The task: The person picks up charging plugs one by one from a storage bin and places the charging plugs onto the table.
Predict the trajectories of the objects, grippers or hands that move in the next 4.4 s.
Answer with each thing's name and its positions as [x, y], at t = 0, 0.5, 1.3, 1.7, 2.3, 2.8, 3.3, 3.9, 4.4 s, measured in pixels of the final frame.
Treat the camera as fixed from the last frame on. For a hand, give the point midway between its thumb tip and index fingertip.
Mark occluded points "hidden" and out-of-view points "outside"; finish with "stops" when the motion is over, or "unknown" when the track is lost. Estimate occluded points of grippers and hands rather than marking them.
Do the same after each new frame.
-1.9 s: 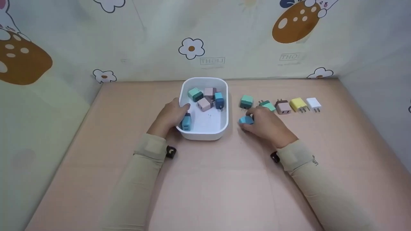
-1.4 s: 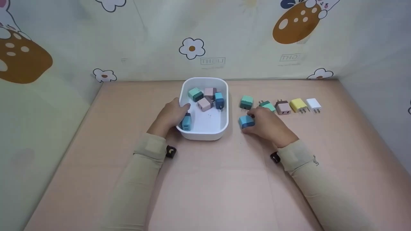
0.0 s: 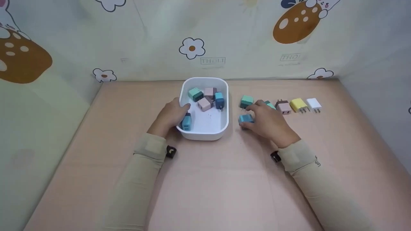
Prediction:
blue charging plug: [219, 100] [219, 100] hidden hidden hidden hidden [221, 105] [246, 109] [253, 113]
right hand: [240, 119] [227, 121] [205, 105] [207, 106] [210, 117] [206, 114] [212, 108] [239, 111] [245, 115]

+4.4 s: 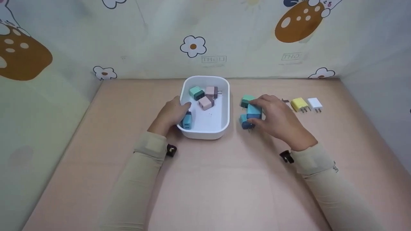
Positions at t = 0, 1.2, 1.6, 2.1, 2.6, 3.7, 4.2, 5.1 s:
blue charging plug: [254, 112] [268, 119] stops
right hand: [246, 114] [260, 121] [259, 122] [259, 121] [258, 122] [258, 122] [257, 122] [224, 123]

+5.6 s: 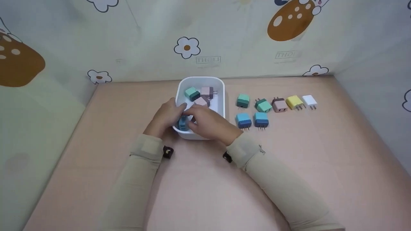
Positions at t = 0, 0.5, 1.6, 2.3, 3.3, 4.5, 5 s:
blue charging plug: [183, 123] [183, 121] [189, 121] [197, 107] [239, 91] [291, 110] [291, 116]
right hand: [183, 121] [181, 121] [185, 124] [191, 110] [233, 94] [285, 114] [285, 121]

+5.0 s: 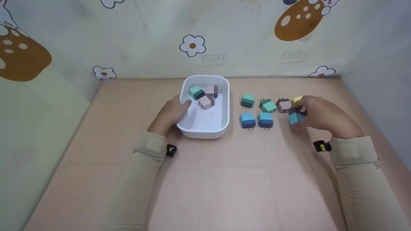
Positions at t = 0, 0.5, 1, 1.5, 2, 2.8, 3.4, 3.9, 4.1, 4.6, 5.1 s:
blue charging plug: [296, 117] [290, 121] [287, 121] [284, 122] stops
right hand: [290, 122] [282, 123] [280, 123] [279, 123] [278, 122] [278, 122] [278, 122] [278, 121] [278, 121] [276, 116] [275, 109]

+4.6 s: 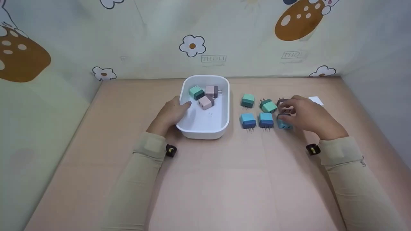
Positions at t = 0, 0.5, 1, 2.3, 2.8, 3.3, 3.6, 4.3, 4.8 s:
pink charging plug: [206, 102] [206, 102] [206, 102] [205, 104] [204, 105] [204, 104] [205, 103] [207, 100] [246, 86]
right hand: [276, 116] [276, 109] [266, 108] [200, 107] [199, 106] [199, 110] [197, 110] [201, 102] [238, 87]

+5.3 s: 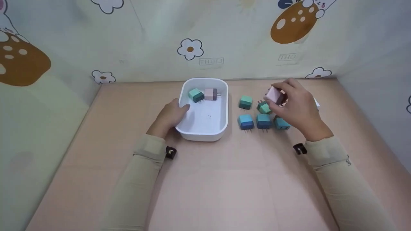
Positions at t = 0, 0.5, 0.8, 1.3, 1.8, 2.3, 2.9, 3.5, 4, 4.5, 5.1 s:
pink charging plug: [275, 96] [290, 100] [290, 106] [287, 112] [285, 114] [284, 114] [290, 114] [298, 119] [296, 119] [298, 120] [302, 121]
right hand: [267, 97] [284, 103] [285, 109] [283, 114] [281, 116] [279, 116] [287, 112] [296, 121] [292, 122] [295, 122] [302, 118]

